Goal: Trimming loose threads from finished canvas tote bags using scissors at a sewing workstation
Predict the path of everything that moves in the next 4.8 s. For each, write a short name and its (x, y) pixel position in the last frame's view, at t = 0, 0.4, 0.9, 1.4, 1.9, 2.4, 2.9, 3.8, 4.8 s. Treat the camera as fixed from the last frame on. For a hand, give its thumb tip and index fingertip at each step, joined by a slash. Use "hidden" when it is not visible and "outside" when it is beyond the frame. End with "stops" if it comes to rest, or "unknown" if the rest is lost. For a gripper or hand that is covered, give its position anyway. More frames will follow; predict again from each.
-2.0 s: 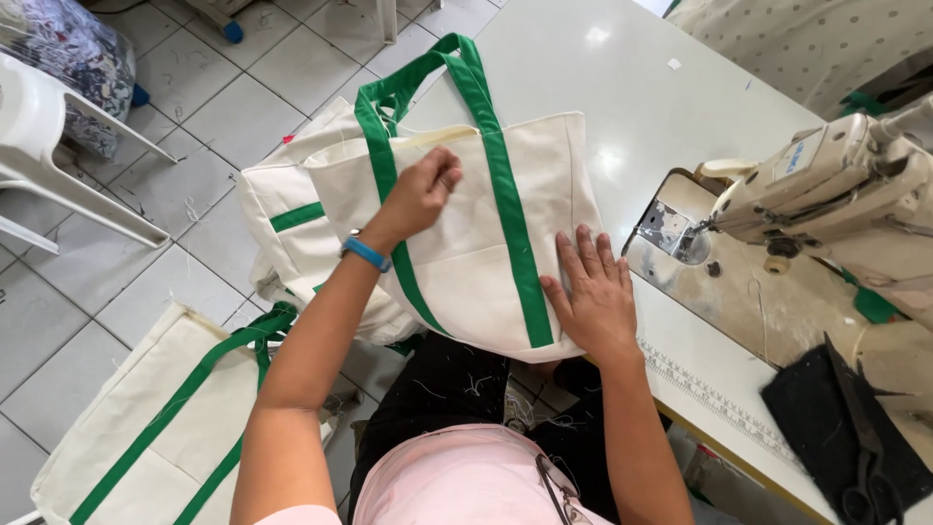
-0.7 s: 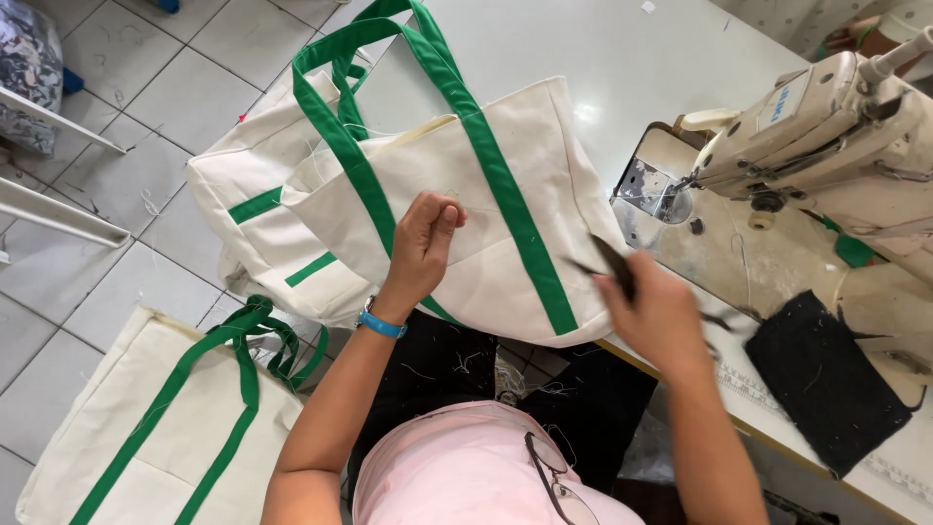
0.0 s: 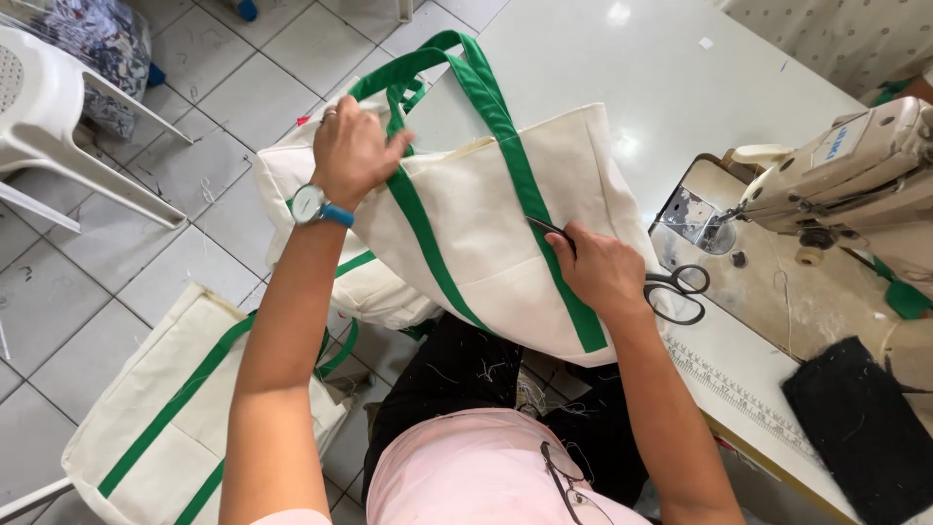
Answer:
cream tote bag with green handles: (493, 241) (499, 235) (493, 242) (493, 252) (520, 266) (524, 270) (429, 235) (318, 193) (360, 229)
large black scissors: (612, 267) (611, 263) (583, 241) (547, 211) (584, 227) (723, 322) (794, 400) (836, 421) hidden
left hand: (406, 137)/(378, 137) (367, 87)/(373, 99) (395, 159)/(406, 175) (403, 277)/(410, 293) (393, 280)/(344, 233) (373, 259)/(390, 252) unknown
right hand: (552, 238)/(571, 249) (556, 236)/(575, 248) (517, 222)/(550, 217) (496, 175)/(516, 186) (532, 195)/(550, 207) (711, 296)/(694, 311) (802, 362)/(772, 373) (838, 381)/(811, 404) unknown

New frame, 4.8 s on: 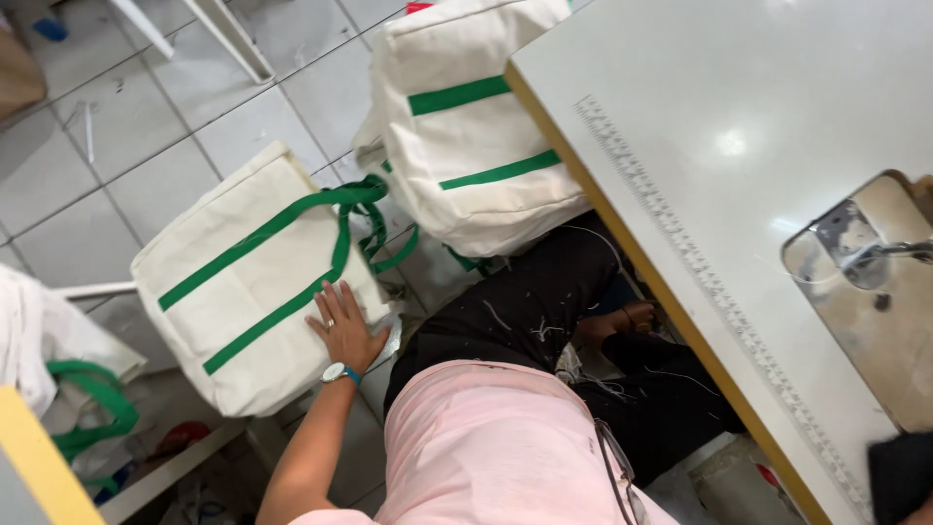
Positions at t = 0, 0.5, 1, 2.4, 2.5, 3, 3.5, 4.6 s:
large black scissors: hidden hidden hidden outside outside outside (816, 495) (649, 395)
cream tote bag with green handles: (255, 284) (169, 272) outside (659, 75) (643, 76) (672, 62) (682, 69) (645, 68)
left hand: (386, 331)/(343, 282) (152, 277)/(128, 278) outside (649, 247)/(687, 243) (636, 252)/(686, 236) (637, 243)/(634, 259) (654, 276)/(634, 270) (325, 4)/(335, 38)

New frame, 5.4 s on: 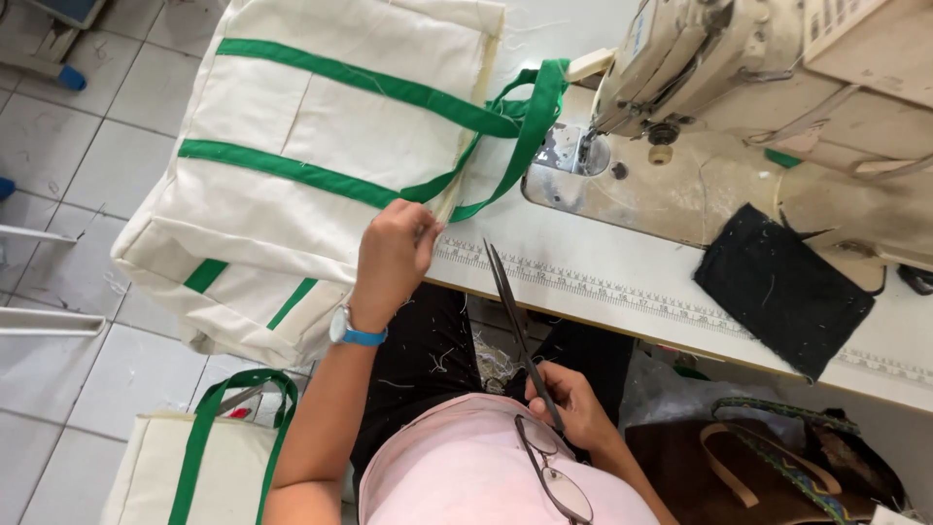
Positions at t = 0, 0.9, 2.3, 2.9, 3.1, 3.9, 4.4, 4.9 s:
large black scissors: (520, 335) (479, 310) (534, 232) (570, 225) (576, 226) (567, 239) (574, 240) (570, 253)
cream tote bag with green handles: (332, 124) (336, 121) (331, 160) (339, 154) (339, 159) stops
left hand: (439, 226)/(431, 231) (451, 225)/(445, 225) (284, 211)/(259, 192) (494, 250)/(489, 183) (421, 189)/(403, 166) (408, 200)/(419, 117) (428, 174)/(421, 165) (406, 146)/(408, 143)
right hand: (529, 398)/(531, 402) (495, 367)/(524, 366) (539, 303)/(553, 292) (548, 293)/(562, 296) (557, 296)/(563, 295) (560, 312)/(560, 307) (562, 308)/(559, 307) (557, 319)/(564, 319)

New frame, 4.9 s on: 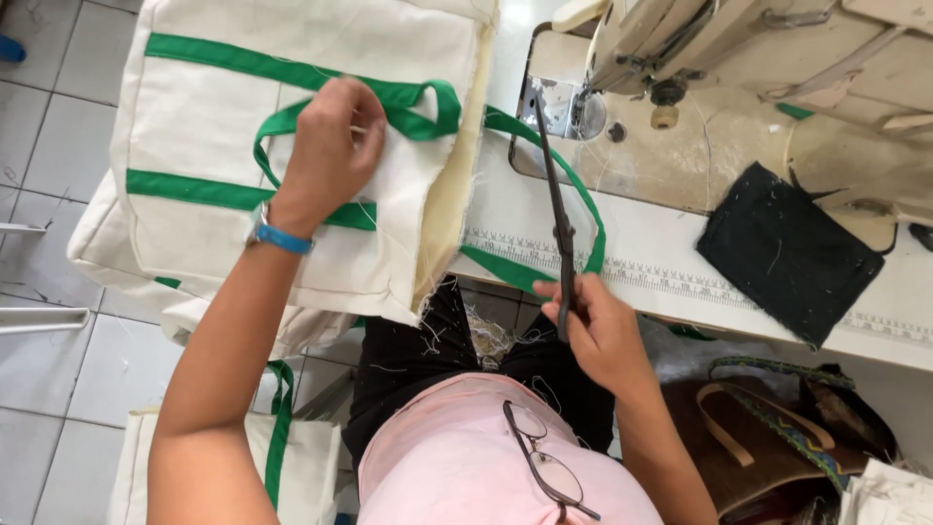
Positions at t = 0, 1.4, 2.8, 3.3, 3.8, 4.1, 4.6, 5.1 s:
large black scissors: (563, 233) (535, 317) (490, 302) (561, 327) (773, 257) (602, 276) (612, 289) (556, 283)
cream tote bag with green handles: (299, 146) (290, 153) (306, 150) (298, 150) (298, 150) (298, 150) (289, 153) (281, 170)
left hand: (374, 121)/(376, 117) (415, 248)/(417, 279) (452, 204)/(441, 217) (305, 326)/(316, 345) unknown
right hand: (550, 306)/(557, 304) (580, 364)/(586, 354) (518, 357)/(513, 370) (597, 389)/(570, 391) (766, 330)/(756, 318) (634, 342)/(619, 333) (613, 354)/(617, 353) (563, 345)/(567, 345)

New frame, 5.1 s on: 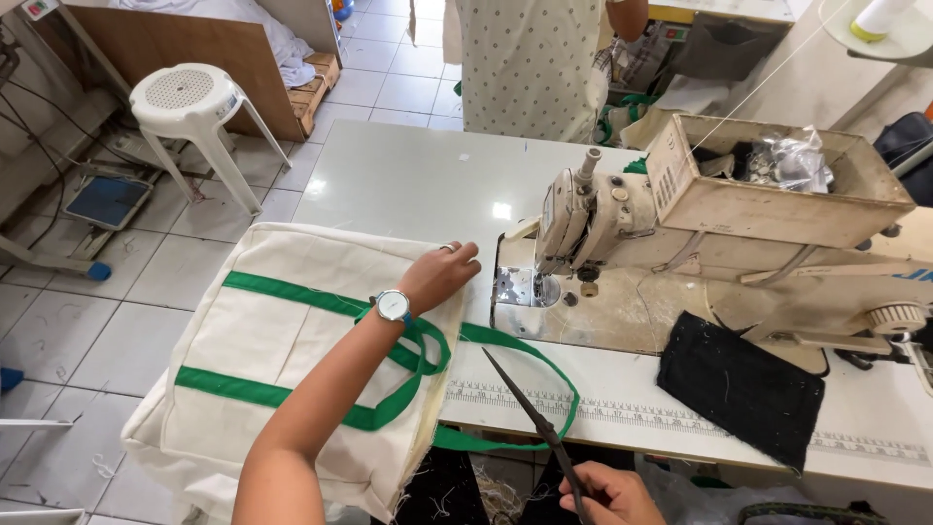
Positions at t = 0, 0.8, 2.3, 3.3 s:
large black scissors: (545, 430) (565, 427) (554, 420) (523, 415)
cream tote bag with green handles: (313, 350) (329, 366) (337, 356) (340, 354)
left hand: (464, 264)/(461, 275) (533, 349)/(496, 313) (517, 341)/(502, 317) (485, 317)/(477, 336)
right hand: (561, 493)/(565, 493) (574, 494)/(573, 500) (564, 478)/(563, 490) (554, 472)/(541, 490)

